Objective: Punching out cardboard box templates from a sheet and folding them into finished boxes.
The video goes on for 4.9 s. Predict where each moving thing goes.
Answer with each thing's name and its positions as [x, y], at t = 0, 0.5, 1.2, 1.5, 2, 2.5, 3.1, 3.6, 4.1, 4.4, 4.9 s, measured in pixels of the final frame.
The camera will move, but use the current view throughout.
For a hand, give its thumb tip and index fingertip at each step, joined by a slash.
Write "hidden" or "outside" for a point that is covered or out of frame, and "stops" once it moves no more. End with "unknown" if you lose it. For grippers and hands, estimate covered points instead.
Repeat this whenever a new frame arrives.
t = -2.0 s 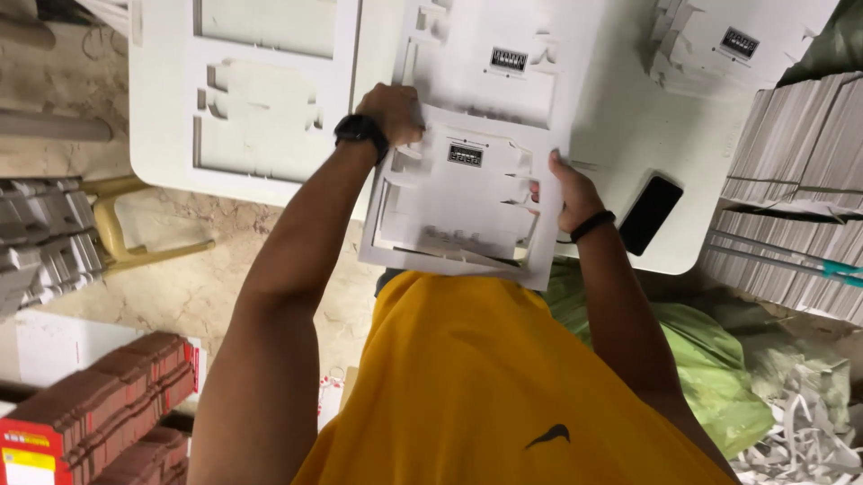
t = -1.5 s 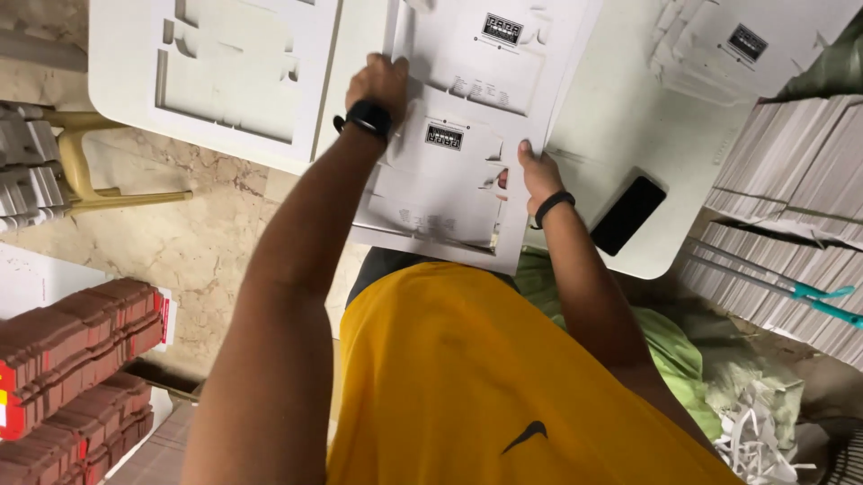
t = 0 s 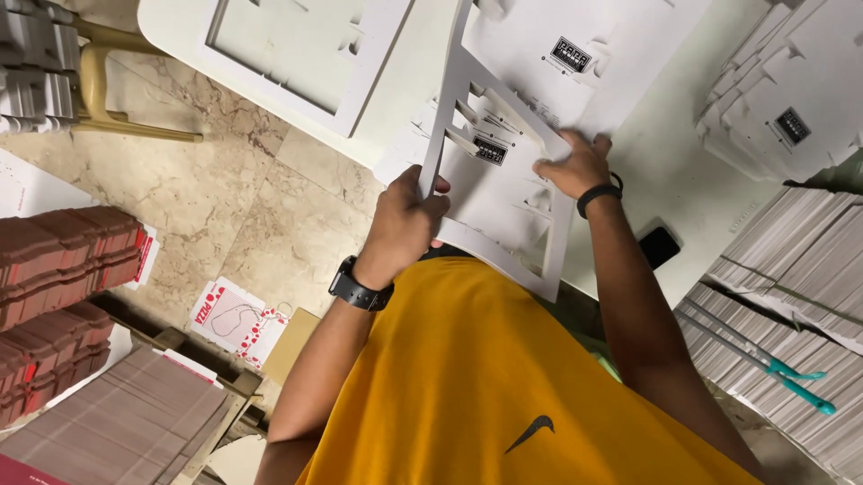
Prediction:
bunch of white cardboard cut-out frames: [512, 108] [539, 91] [296, 64] [154, 71] outside outside outside stops
left hand: [441, 200]/[447, 193] [403, 209]/[396, 206] [218, 130]/[135, 17] [125, 80]/outside outside outside outside outside outside outside [179, 117]/[139, 71]
right hand: [538, 170]/[561, 134] [601, 131]/[632, 95] [347, 102]/[330, 41] [217, 109]/[191, 50] [315, 36]/outside outside outside outside [369, 7]/outside outside [502, 247]/[522, 254]

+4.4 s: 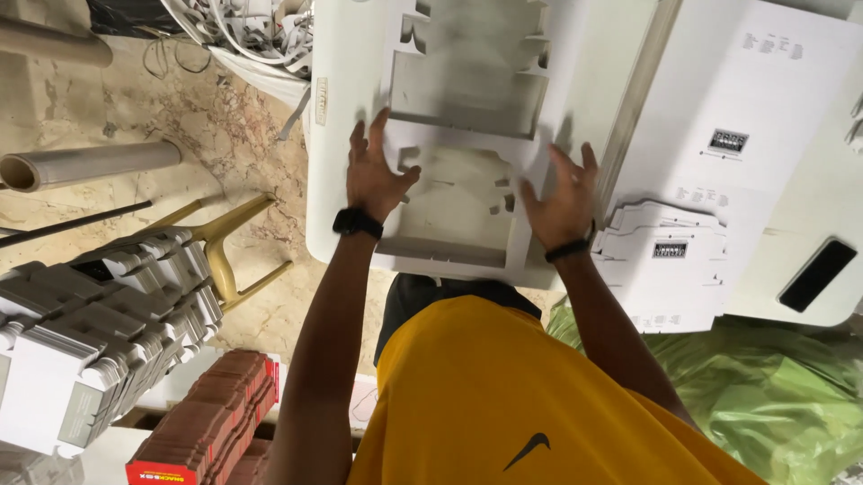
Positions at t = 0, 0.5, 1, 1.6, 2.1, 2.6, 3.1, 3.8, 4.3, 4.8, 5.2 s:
bunch of punched-out white box blanks: [663, 268] [650, 258] [651, 254] [651, 281] [704, 290] [703, 290] outside outside outside outside outside
left hand: [412, 176]/[383, 114] [383, 331]/[346, 314] [535, 345]/[527, 311] [639, 307]/[604, 281] [692, 299]/[661, 262] [658, 274]/[651, 265] [629, 283]/[584, 265] [626, 282]/[582, 268] [613, 284]/[570, 265] [625, 281]/[581, 264] [615, 278]/[577, 266]
right hand: [526, 185]/[554, 149] [686, 319]/[712, 322] [668, 287]/[704, 293] [708, 306]/[700, 291] [760, 303]/[804, 246] [783, 329]/[786, 296] outside outside outside outside outside

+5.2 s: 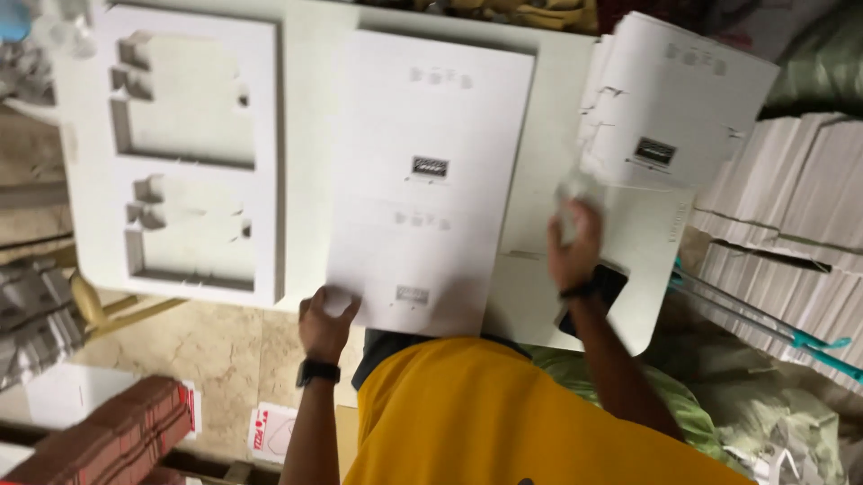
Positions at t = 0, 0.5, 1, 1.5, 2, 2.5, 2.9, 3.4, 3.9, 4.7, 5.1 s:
bunch of white printed die-cut cardboard sheets: [425, 195] [425, 195] [425, 195] [425, 195] [425, 195] [425, 195] [419, 193] [413, 205] [432, 197] [441, 180] [435, 186]
left hand: [360, 303]/[327, 290] [351, 307]/[333, 288] [363, 303]/[336, 291] [352, 294]/[333, 289] [345, 298]/[331, 290] [335, 297]/[326, 282] [321, 310]/[312, 286] [303, 285]/[327, 279] [347, 227]/[339, 187] [350, 168]/[364, 155] [349, 180]/[359, 167]
right hand: [559, 218]/[574, 203] [443, 327]/[470, 300] [429, 326]/[470, 307] [436, 328]/[469, 309] [435, 329]/[468, 311] [439, 330]/[469, 312] [485, 307]/[496, 298] [480, 299]/[486, 277] [519, 227]/[521, 226] [507, 181]/[521, 171] [492, 177]/[516, 179]

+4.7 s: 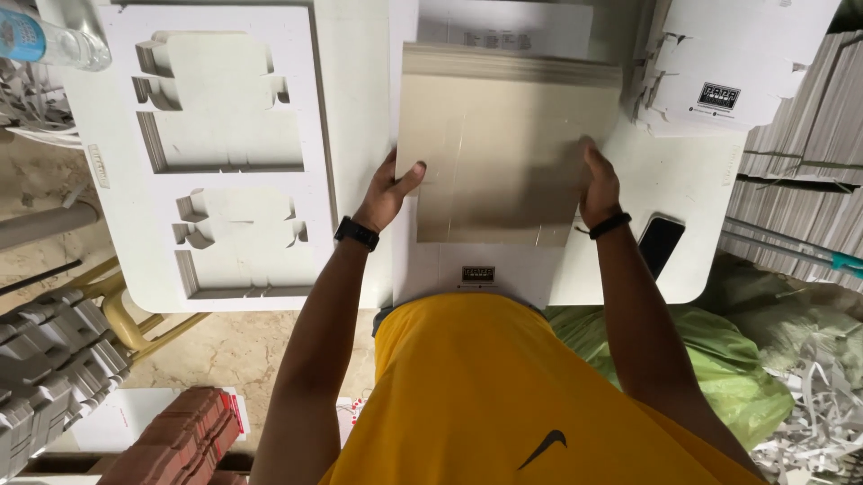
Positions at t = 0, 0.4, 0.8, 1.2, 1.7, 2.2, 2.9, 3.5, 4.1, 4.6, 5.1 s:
bunch of white printed die-cut cardboard sheets: [499, 155] [495, 165] [488, 183] [485, 203] [481, 195] [483, 196] [481, 189] [478, 185] [481, 185] stops
left hand: [426, 156]/[429, 141] [426, 169]/[428, 154] [410, 222]/[396, 194] [390, 278]/[405, 261] [416, 307]/[387, 281] [413, 331]/[386, 290] [405, 336]/[371, 313] [465, 340]/[460, 319] [468, 338]/[457, 312] [467, 305]/[454, 314] [468, 309]/[455, 308]
right hand: [578, 147]/[584, 135] [571, 145]/[581, 143] [588, 208]/[593, 187] [593, 287]/[575, 262] [520, 316]/[552, 281] [513, 323]/[552, 291] [561, 245]/[572, 219] [488, 92]/[514, 43] [492, 93]/[512, 39] [493, 88]/[508, 46] [496, 92]/[515, 34]

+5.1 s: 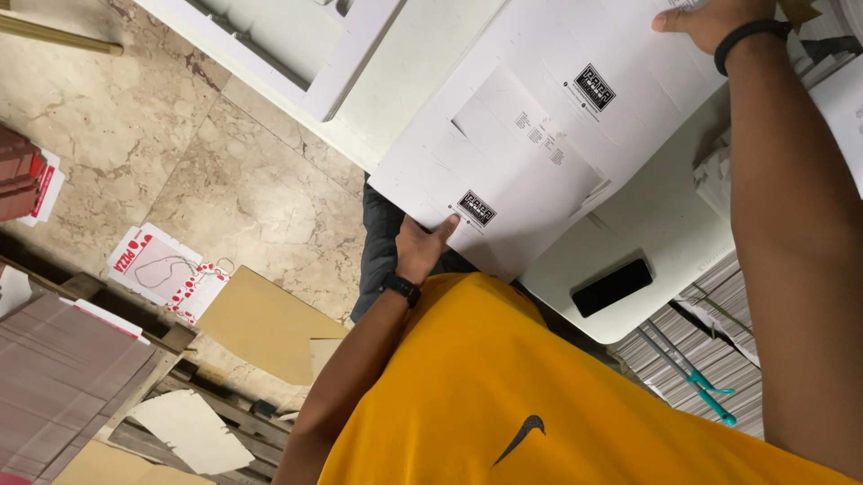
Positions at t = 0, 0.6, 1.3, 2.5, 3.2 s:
bunch of white printed die-cut cardboard sheets: [556, 115] [552, 119] [552, 113] [571, 105] [561, 120]
left hand: [457, 216]/[432, 212] [456, 215]/[439, 212] [403, 170]/[389, 145] [491, 89]/[471, 73] [498, 108]/[473, 94]
right hand: [651, 21]/outside [646, 22]/outside [517, 252]/[549, 246] [513, 194]/[520, 198] [485, 105]/[477, 123]

